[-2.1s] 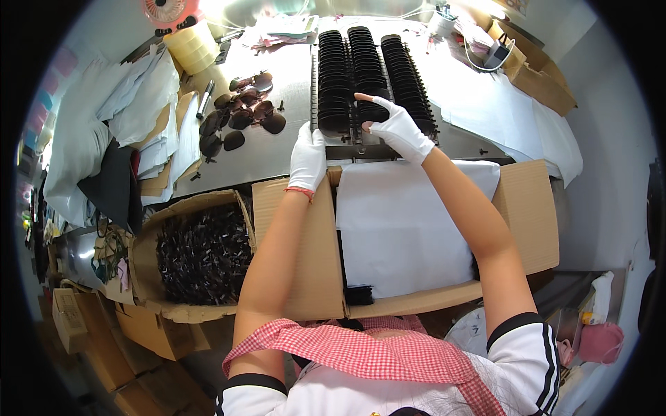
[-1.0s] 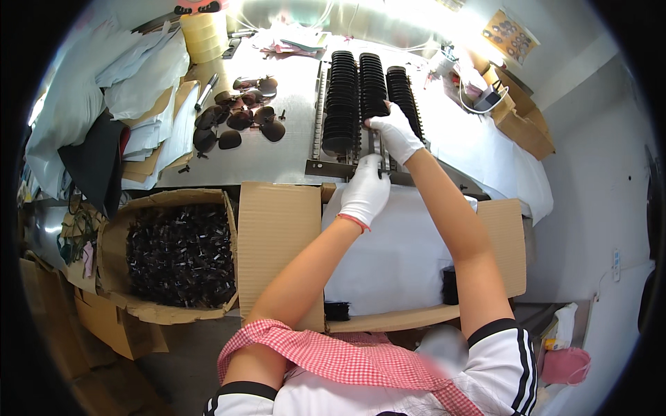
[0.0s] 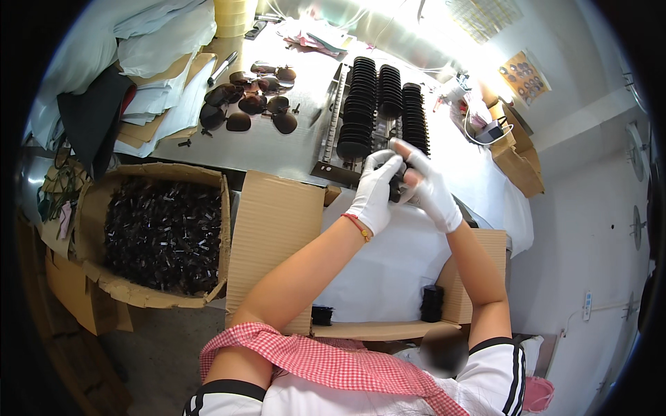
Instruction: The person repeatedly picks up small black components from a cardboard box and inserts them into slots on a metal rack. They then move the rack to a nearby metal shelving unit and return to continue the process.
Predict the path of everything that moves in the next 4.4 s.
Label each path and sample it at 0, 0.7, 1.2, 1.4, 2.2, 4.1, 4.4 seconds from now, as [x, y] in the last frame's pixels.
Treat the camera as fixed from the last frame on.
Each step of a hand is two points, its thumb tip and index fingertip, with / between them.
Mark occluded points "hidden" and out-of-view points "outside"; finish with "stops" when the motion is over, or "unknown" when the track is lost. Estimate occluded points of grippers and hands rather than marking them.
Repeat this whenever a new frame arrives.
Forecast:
stack of dark lenses: [395, 177] [390, 182] [398, 175] [398, 164] [393, 185] [439, 285] [439, 285]
left hand: [396, 159]/[393, 158] [386, 190]/[390, 183] [395, 148]/[389, 141] [397, 141]/[391, 136] [392, 194]/[393, 186] [343, 147]/[331, 116] [352, 162]/[339, 164]
right hand: [407, 169]/[400, 143] [379, 110]/[383, 88] [407, 126]/[398, 108] [399, 156]/[394, 132] [379, 91]/[382, 73] [404, 255]/[417, 240] [361, 202]/[377, 172]

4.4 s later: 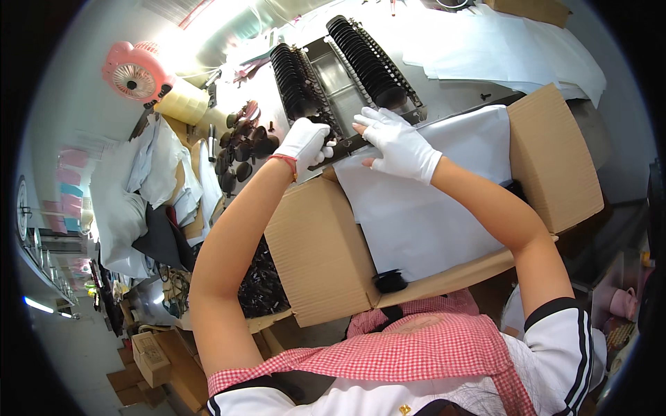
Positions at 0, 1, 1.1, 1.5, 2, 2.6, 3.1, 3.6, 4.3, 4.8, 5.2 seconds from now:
stack of dark lenses: [295, 85] [368, 132] [367, 131] [331, 150] [348, 131] [351, 105] [349, 123] [354, 133] [363, 188] [395, 266] [395, 275]
left hand: [333, 134]/[326, 144] [318, 113]/[306, 112] [317, 113]/[306, 112] [330, 153]/[334, 149] [301, 84]/[286, 80] [297, 93]/[290, 88] [284, 76]/[264, 55] [290, 59]/[281, 33] [369, 166]/[356, 159] [402, 274]/[399, 258] [409, 259]/[400, 256]
right hand: [367, 160]/[360, 124] [362, 142]/[351, 127] [363, 144]/[350, 126] [324, 170]/[307, 123] [348, 142]/[336, 123] [333, 127]/[329, 90] [343, 137]/[337, 111] [358, 146]/[341, 125] [359, 207]/[353, 154] [430, 248]/[418, 227] [401, 281]/[412, 267]

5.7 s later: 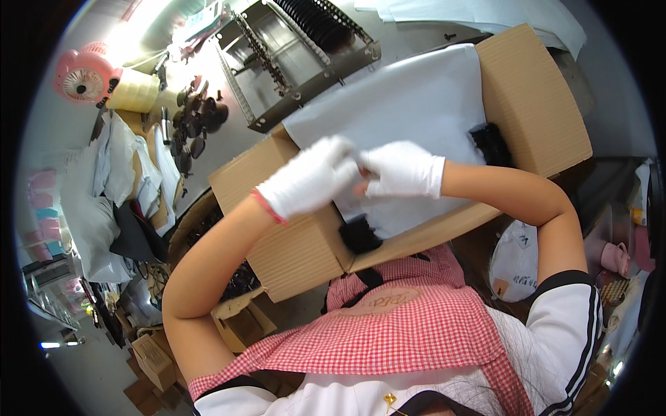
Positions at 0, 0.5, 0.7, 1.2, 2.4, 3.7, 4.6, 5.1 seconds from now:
stack of dark lenses: [314, 19] [300, 13] [298, 12] [293, 11] [249, 229] [309, 76] [296, 121] [326, 183]
left hand: [348, 164]/[351, 148] [347, 41]/[310, 29] [330, 61]/[339, 51] [322, 51]/[316, 41] [224, 210]/[239, 208] [319, 24]/[308, 26] [304, 96]/[287, 85] [318, 179]/[338, 151]
right hand: [360, 193]/[372, 176] [316, 125]/[302, 91] [322, 126]/[301, 92] [359, 51]/[365, 32] [212, 249]/[168, 204] [308, 82]/[296, 65] [306, 109]/[271, 81] [351, 206]/[305, 124]

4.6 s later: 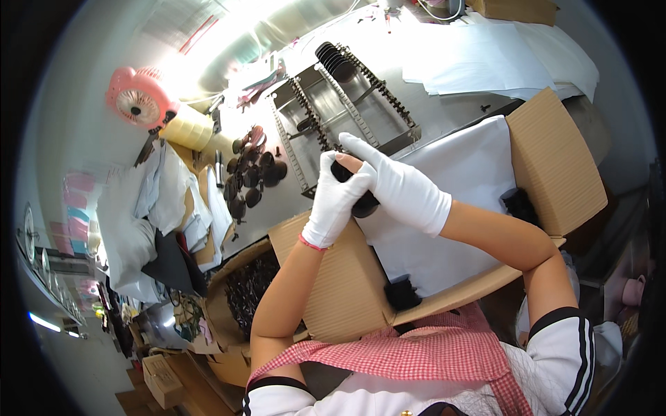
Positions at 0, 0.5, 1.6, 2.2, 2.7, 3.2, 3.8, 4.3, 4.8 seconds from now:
stack of dark lenses: [356, 189] [371, 255] [351, 277] [350, 120] [358, 109] [357, 108] [353, 110] [362, 129] [401, 256]
left hand: [369, 171]/[352, 156] [378, 245]/[393, 220] [363, 273]/[368, 262] [339, 85]/[316, 56] [349, 78]/[338, 74] [345, 105]/[342, 118] [330, 54]/[327, 56] [352, 115]/[356, 121] [405, 268]/[400, 252]
right hand: [369, 181]/[341, 154] [402, 268]/[366, 194] [354, 277]/[306, 246] [345, 129]/[346, 114] [347, 121]/[353, 104] [343, 128]/[347, 95] [345, 124]/[347, 100] [345, 148]/[358, 107] [433, 246]/[428, 193]

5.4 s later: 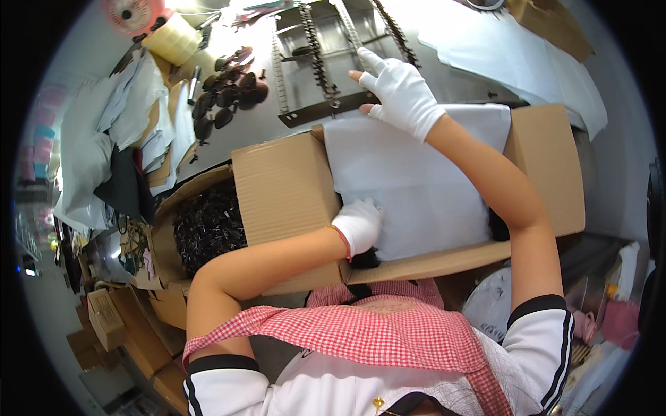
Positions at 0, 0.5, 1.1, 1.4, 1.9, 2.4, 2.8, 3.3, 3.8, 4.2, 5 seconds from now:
slotted metal rack: [339, 57] [313, 20] [170, 116] [154, 152] [159, 193] [175, 188] [158, 150] [168, 207] [198, 234] [224, 189] [443, 365]
thin metal rod: hidden hidden hidden [258, 90] [282, 179] [267, 176] [244, 155] [212, 124] [552, 49] [582, 149] hidden
left hand: [377, 225]/[369, 216] [327, 111]/[265, 79] [154, 135]/[109, 101] [135, 165]/[107, 133] [149, 220]/[115, 190] [163, 210]/[125, 183] [175, 165]/[131, 177] [168, 232]/[129, 210] [172, 263]/[149, 226] [205, 238]/[170, 171] [416, 360]/[462, 394]
right hand: [368, 106]/[365, 80] [347, 43]/[350, 29] [277, 99]/[300, 110] [315, 43]/[308, 60] [172, 116]/[182, 107] [155, 118]/[173, 110] [78, 164]/[81, 151] [127, 78]/[138, 61] [613, 77]/[608, 71] [624, 168]/[615, 168] [414, 357]/[445, 355]

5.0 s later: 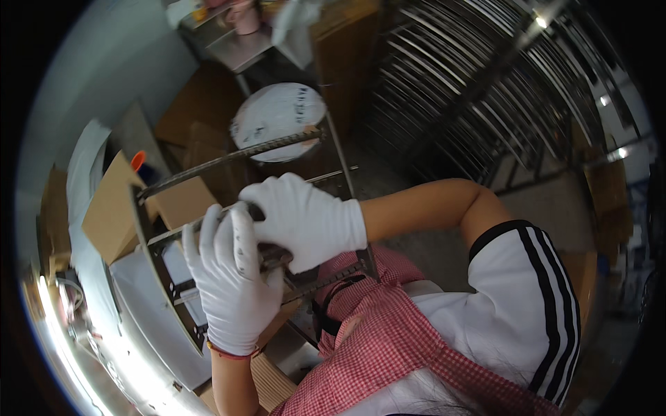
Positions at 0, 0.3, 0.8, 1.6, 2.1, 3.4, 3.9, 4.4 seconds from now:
slotted metal rack: [255, 234] [420, 200] [473, 164] hidden hidden hidden hidden hidden
slotted metal rack with lenses: hidden hidden hidden [439, 189] [402, 168] [126, 404] [142, 385] [144, 382]
left hand: [267, 270]/[236, 209] [332, 286]/[346, 245] [405, 254]/[408, 228] [410, 255]/[403, 236] [338, 174]/[323, 139] unknown
right hand: [286, 255]/[251, 234] [432, 197]/[435, 191] [481, 165]/[479, 154] [446, 192]/[449, 192] [411, 152]/[402, 150] unknown

